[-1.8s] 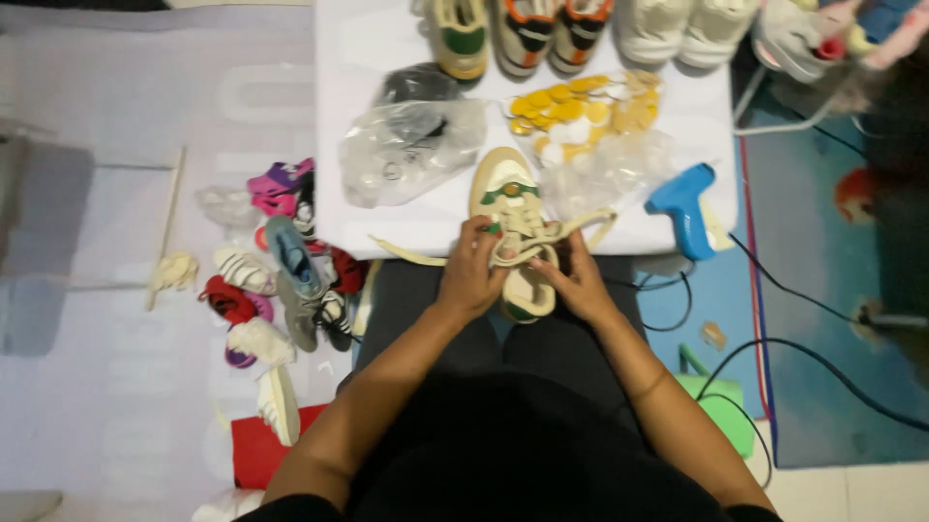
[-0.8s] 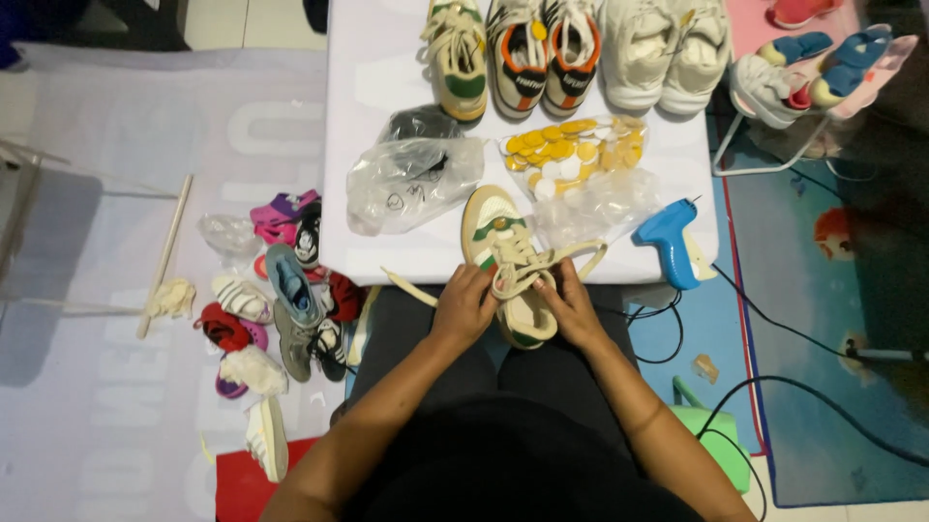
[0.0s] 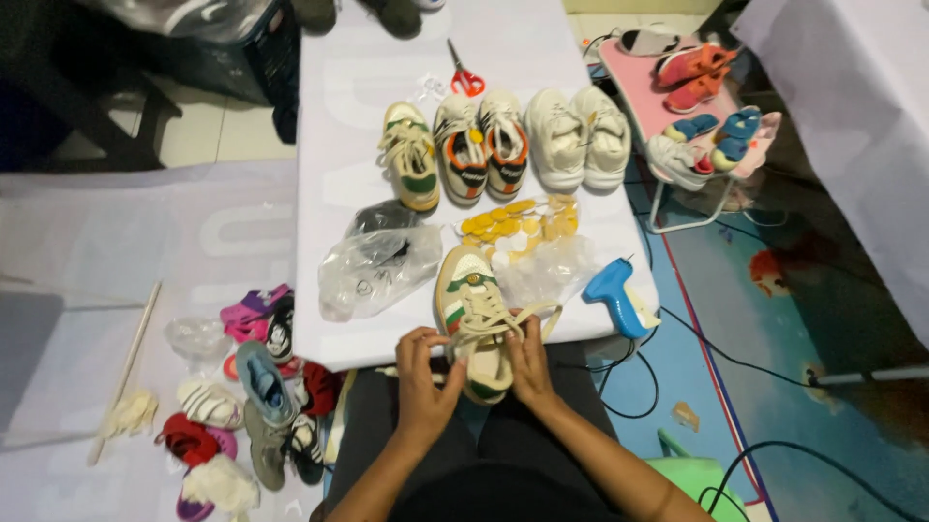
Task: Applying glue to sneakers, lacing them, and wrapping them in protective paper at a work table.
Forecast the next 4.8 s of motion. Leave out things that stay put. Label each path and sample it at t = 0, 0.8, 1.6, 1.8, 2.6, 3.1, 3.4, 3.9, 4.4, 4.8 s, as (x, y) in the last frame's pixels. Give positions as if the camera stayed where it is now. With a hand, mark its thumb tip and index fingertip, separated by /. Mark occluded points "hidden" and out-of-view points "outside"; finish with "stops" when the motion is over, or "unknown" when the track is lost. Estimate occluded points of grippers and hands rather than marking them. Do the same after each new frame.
left hand: (458, 357)/(446, 341) (471, 349)/(455, 319) (317, 321)/(320, 305) (244, 321)/(236, 299) (482, 351)/(452, 302) (451, 333)/(450, 298) (462, 335)/(456, 301) (481, 327)/(466, 306) stops
right hand: (510, 331)/(509, 315) (527, 312)/(520, 307) (645, 304)/(640, 297) (642, 313)/(638, 305) (495, 346)/(508, 320) (497, 339)/(496, 301) (497, 349)/(511, 348) (481, 325)/(478, 315) (488, 307)/(484, 304) (487, 318)/(484, 310)

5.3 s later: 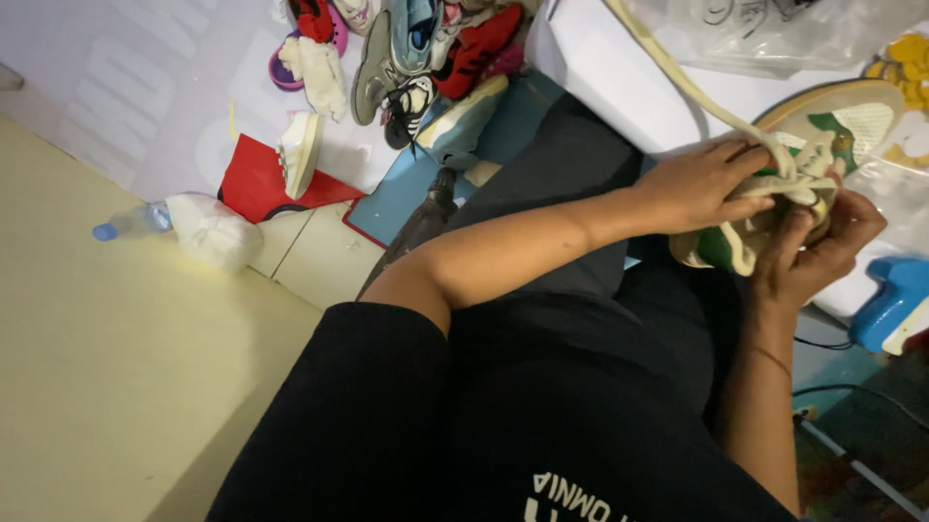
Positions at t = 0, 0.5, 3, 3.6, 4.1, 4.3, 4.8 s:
cream and green sneaker with laces: (791, 171) (772, 175) (803, 230) (878, 197) outside stops
white tissue paper sheet: (316, 74) (316, 74) (394, 71) outside outside outside (861, 231)
left hand: (765, 205)/(777, 159) (546, 103)/(561, 99) (378, 101)/(381, 99) (635, 32)/(631, 59) outside outside (822, 269)/(887, 215)
right hand: (812, 208)/(832, 201) (811, 203)/(816, 186) (829, 262)/(838, 248) (835, 230)/(927, 203) (743, 294)/(811, 238) (770, 281)/(819, 226) (774, 264)/(795, 212)

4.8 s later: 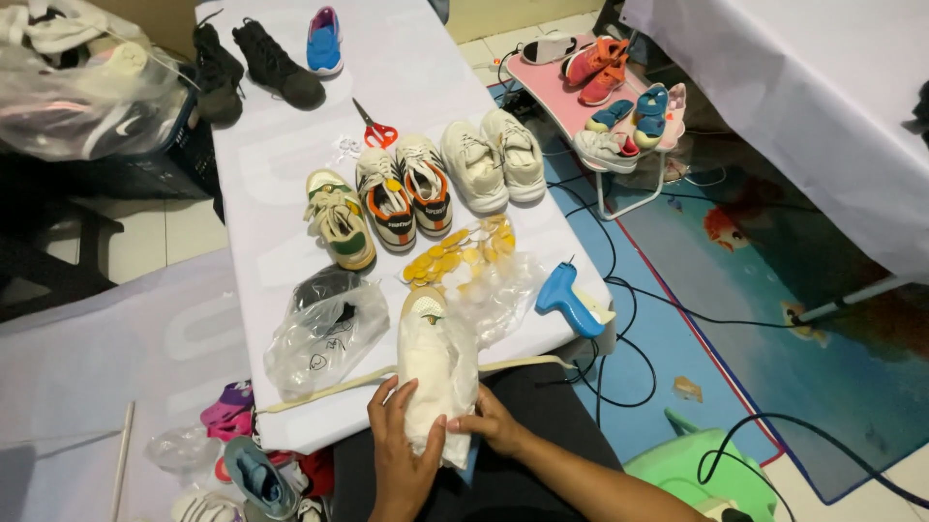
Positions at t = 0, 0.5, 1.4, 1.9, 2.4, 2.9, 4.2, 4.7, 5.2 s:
white tissue paper sheet: (437, 383) (433, 386) (442, 379) (441, 382) (439, 376) (445, 382) (452, 380) (464, 368) (474, 362)
left hand: (439, 420)/(415, 383) (417, 414)/(388, 378) (401, 416)/(378, 380) (411, 417)/(381, 376) (395, 416)/(370, 377) (429, 413)/(369, 372) (377, 412)/(362, 385) (362, 411)/(366, 370) (399, 409)/(345, 376)
right hand: (451, 424)/(439, 387) (459, 415)/(436, 388) (473, 410)/(446, 366) (470, 424)/(444, 377) (473, 415)/(446, 375) (485, 439)/(470, 409) (523, 377)/(500, 351) (525, 356)/(500, 325) (533, 365)/(509, 340)

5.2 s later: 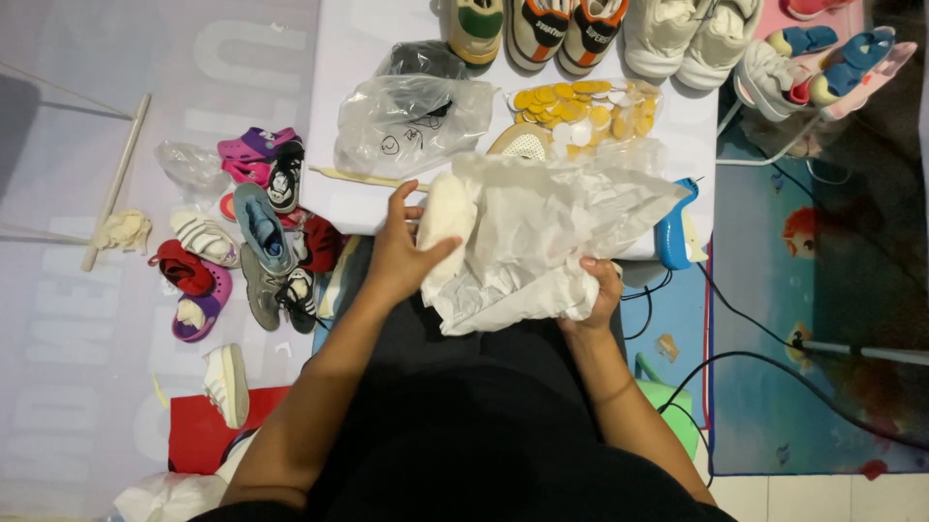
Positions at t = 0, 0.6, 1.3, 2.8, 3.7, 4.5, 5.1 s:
white tissue paper sheet: (537, 236) (537, 233) (507, 225) (602, 254) (527, 237) stops
cream paper stuffing wad: hidden hidden (386, 255) (484, 243) (595, 230) (268, 230) (305, 217)
left hand: (455, 244)/(411, 183) (430, 237)/(446, 199) (359, 234)/(360, 175) (463, 209)/(472, 189) (426, 225)/(419, 173) (240, 229)/(231, 222) (272, 227)/(296, 229)
right hand: (585, 267)/(570, 232) (586, 266)/(572, 238) (605, 256)/(593, 227) (488, 260)/(514, 209) (622, 252)/(584, 206) (492, 305)/(499, 258) (492, 294)/(490, 262)

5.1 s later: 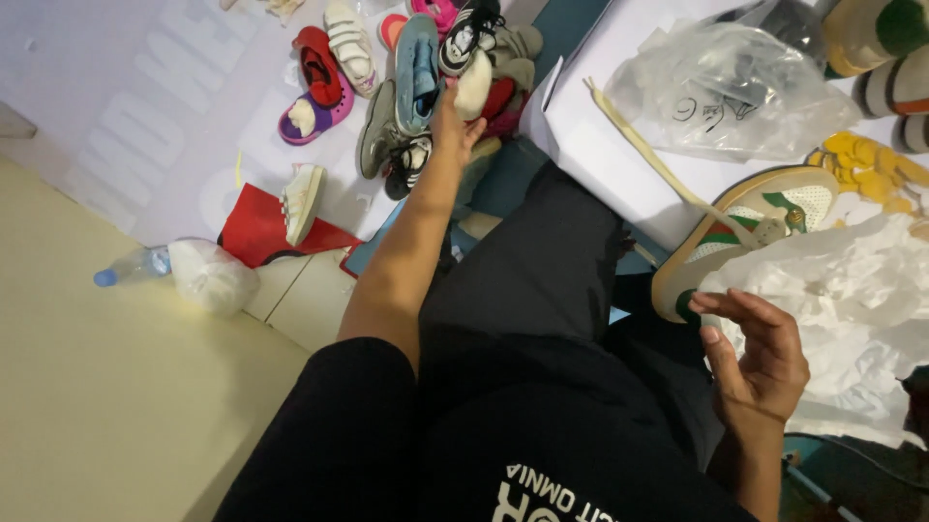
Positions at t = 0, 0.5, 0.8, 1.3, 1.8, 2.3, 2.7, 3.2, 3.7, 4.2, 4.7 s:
white tissue paper sheet: (839, 319) (839, 319) (839, 319) (926, 367) (855, 330) (813, 258) (771, 247) (803, 264) (857, 270) (862, 262) (862, 271)
cream paper stuffing wad: (473, 84) (502, 44) (502, 44) hidden hidden hidden hidden hidden hidden hidden hidden
left hand: (449, 79)/(460, 92) (439, 167)/(440, 171) (461, 125)/(460, 118) (639, 262)/(655, 220) (700, 284)/(718, 235) (670, 264)/(675, 235) (694, 250)/(694, 216) (697, 263)/(714, 224) (720, 278)/(726, 237) (735, 304)/(737, 267) (744, 299)/(744, 258)
right hand: (708, 326)/(733, 296) (706, 326)/(723, 301) (695, 332)/(706, 310) (749, 371)/(765, 352) (735, 349)/(743, 330) (733, 347)/(792, 285) (803, 389)/(889, 384) (823, 389)/(847, 339) (805, 396)/(870, 342) (777, 362)/(866, 329) (792, 346)/(884, 337)

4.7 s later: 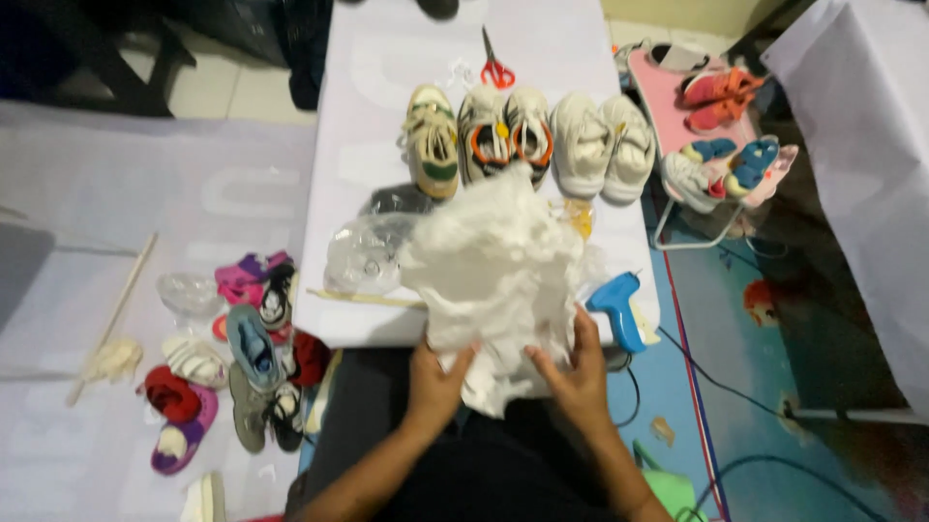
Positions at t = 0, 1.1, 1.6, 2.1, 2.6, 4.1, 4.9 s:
white tissue paper sheet: (496, 287) (480, 271) (467, 283) (482, 297) (489, 290) (492, 299) (424, 336)
left hand: (477, 345)/(461, 321) (462, 333)/(466, 310) (472, 344)/(469, 326) (476, 359)/(473, 331) (493, 394)/(488, 360) (459, 354)/(457, 336) (435, 402)/(442, 392)
right hand: (531, 349)/(569, 304) (466, 420)/(466, 357) (499, 401)/(492, 371) (494, 410)/(494, 393) (504, 384)/(504, 376) (494, 353)/(502, 332) (457, 386)/(470, 356)

